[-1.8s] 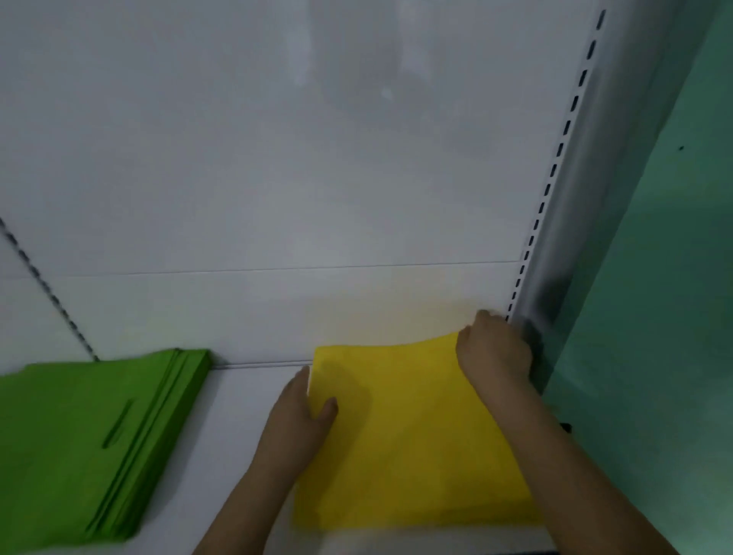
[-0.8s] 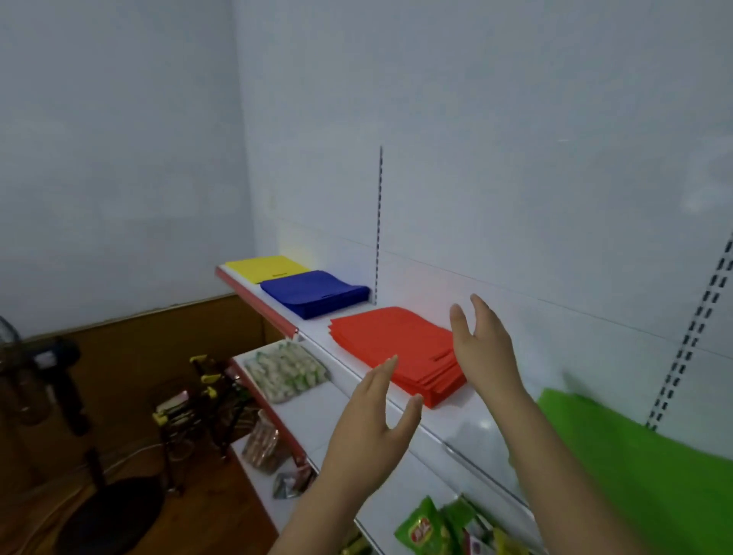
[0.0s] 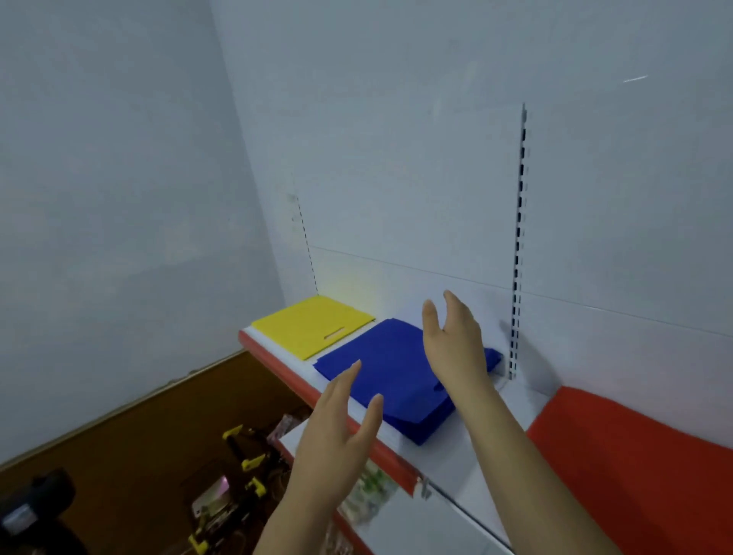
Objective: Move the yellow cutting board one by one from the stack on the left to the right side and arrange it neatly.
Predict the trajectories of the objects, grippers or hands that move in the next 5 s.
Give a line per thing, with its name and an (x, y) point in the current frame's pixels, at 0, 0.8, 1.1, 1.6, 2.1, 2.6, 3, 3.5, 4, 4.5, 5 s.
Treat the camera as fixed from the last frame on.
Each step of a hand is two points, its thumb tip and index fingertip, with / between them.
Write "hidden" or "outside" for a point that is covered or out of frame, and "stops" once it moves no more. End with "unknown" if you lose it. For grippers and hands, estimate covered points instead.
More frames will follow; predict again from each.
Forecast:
yellow flat bag with handle slot: (313, 324) (313, 324) (313, 324) (309, 327) (283, 295) (310, 317) (559, 491) hidden hidden hidden hidden
left hand: (385, 392)/(360, 350) (266, 324)/(272, 309) (266, 315)/(269, 306) (283, 319)/(278, 313) (259, 296)/(266, 284) (293, 310)/(299, 296) (488, 446)/(502, 390) outside unknown
right hand: (428, 300)/(447, 287) (327, 291)/(352, 287) (324, 299)/(348, 295) (345, 323)/(364, 326) (318, 282)/(331, 284) (389, 298)/(377, 313) outside unknown

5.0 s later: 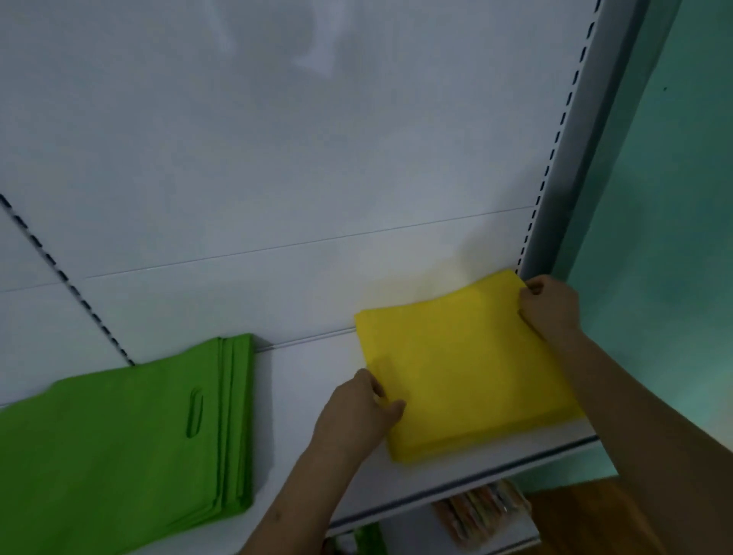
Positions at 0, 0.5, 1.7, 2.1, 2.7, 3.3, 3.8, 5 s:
yellow flat bag with handle slot: (467, 360) (446, 345) stops
left hand: (405, 399)/(382, 397) (397, 372)/(363, 336) unknown
right hand: (525, 291)/(526, 288) (468, 259)/(473, 252) unknown

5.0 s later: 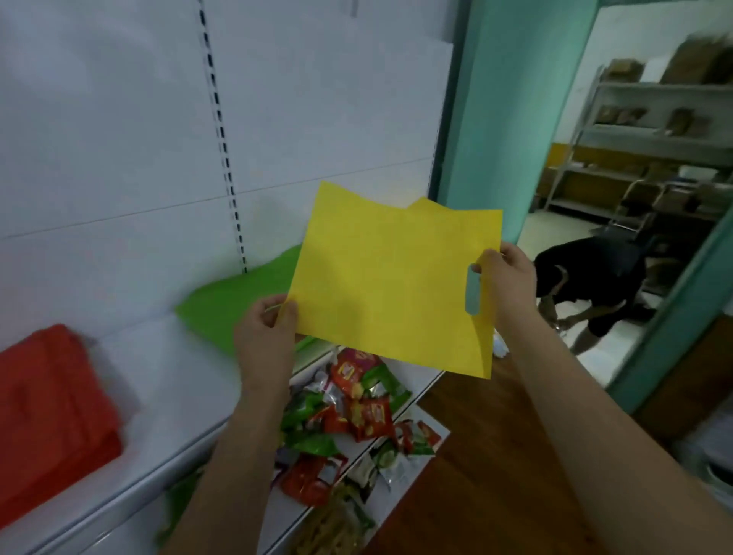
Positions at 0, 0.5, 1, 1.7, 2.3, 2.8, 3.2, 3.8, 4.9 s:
yellow flat bag with handle slot: (395, 280) (434, 216) (441, 223) (433, 228) stops
left hand: (289, 303)/(290, 300) (383, 242)/(382, 238) (426, 243)/(406, 234) (422, 227)/(394, 216) (284, 310)/(224, 296) unknown
right hand: (489, 260)/(481, 266) (480, 191)/(474, 195) (452, 194)/(448, 193) (423, 190)/(423, 183) (235, 180)/(220, 151) unknown

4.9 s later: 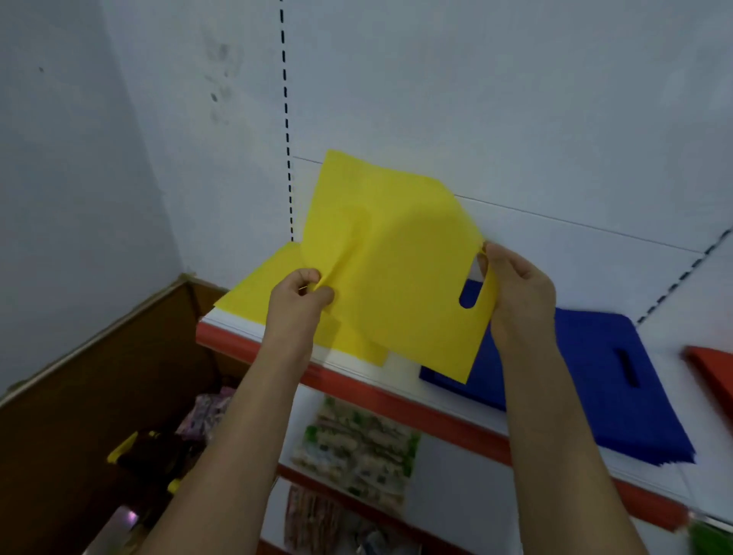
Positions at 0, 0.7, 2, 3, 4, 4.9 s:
yellow flat bag with handle slot: (395, 261) outside outside outside stops
left hand: (338, 292)/(325, 285) outside outside outside outside/(729, 441) (310, 307)/(277, 289)

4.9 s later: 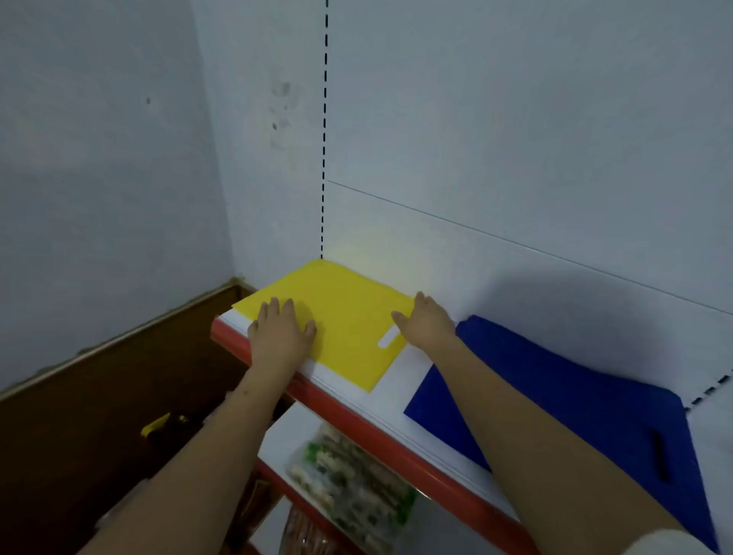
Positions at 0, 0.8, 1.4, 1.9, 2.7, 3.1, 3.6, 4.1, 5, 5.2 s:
yellow flat bag with handle slot: (334, 317) (345, 296) (688, 343) hidden hidden hidden hidden hidden hidden hidden
left hand: (312, 320)/(286, 298) (285, 290)/(304, 272) (582, 374)/(570, 347) unknown
right hand: (393, 309)/(423, 293) (408, 285)/(404, 307) outside unknown

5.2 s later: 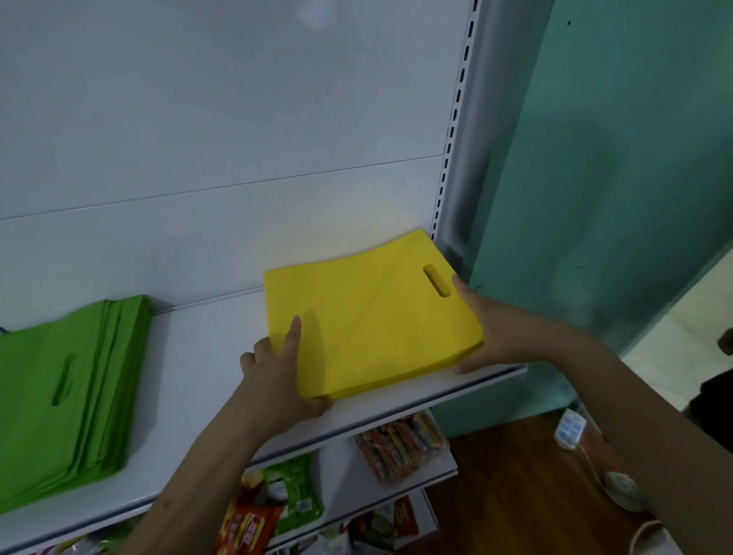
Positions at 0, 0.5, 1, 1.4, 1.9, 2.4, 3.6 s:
yellow flat bag with handle slot: (369, 316) (375, 318) (382, 314) (386, 316) (390, 310) (396, 297) (396, 297)
stack of yellow bags: (371, 327) (377, 328) (384, 324) (389, 325) (394, 320) (401, 306) (401, 306)
stack of green bags: (63, 398) (63, 398) (63, 398) (63, 398) (63, 398) (63, 398) (84, 398)
left hand: (334, 400)/(290, 310) (333, 410)/(285, 313) (312, 318)/(271, 303) (289, 312)/(261, 312) (313, 292)/(278, 300) (23, 346)/(25, 336) outside
right hand: (449, 372)/(454, 273) (426, 282)/(443, 282) (431, 278)/(447, 271) (426, 268)/(438, 275) (412, 242)/(434, 261) (165, 273)/(201, 252) (92, 367)/(115, 352)

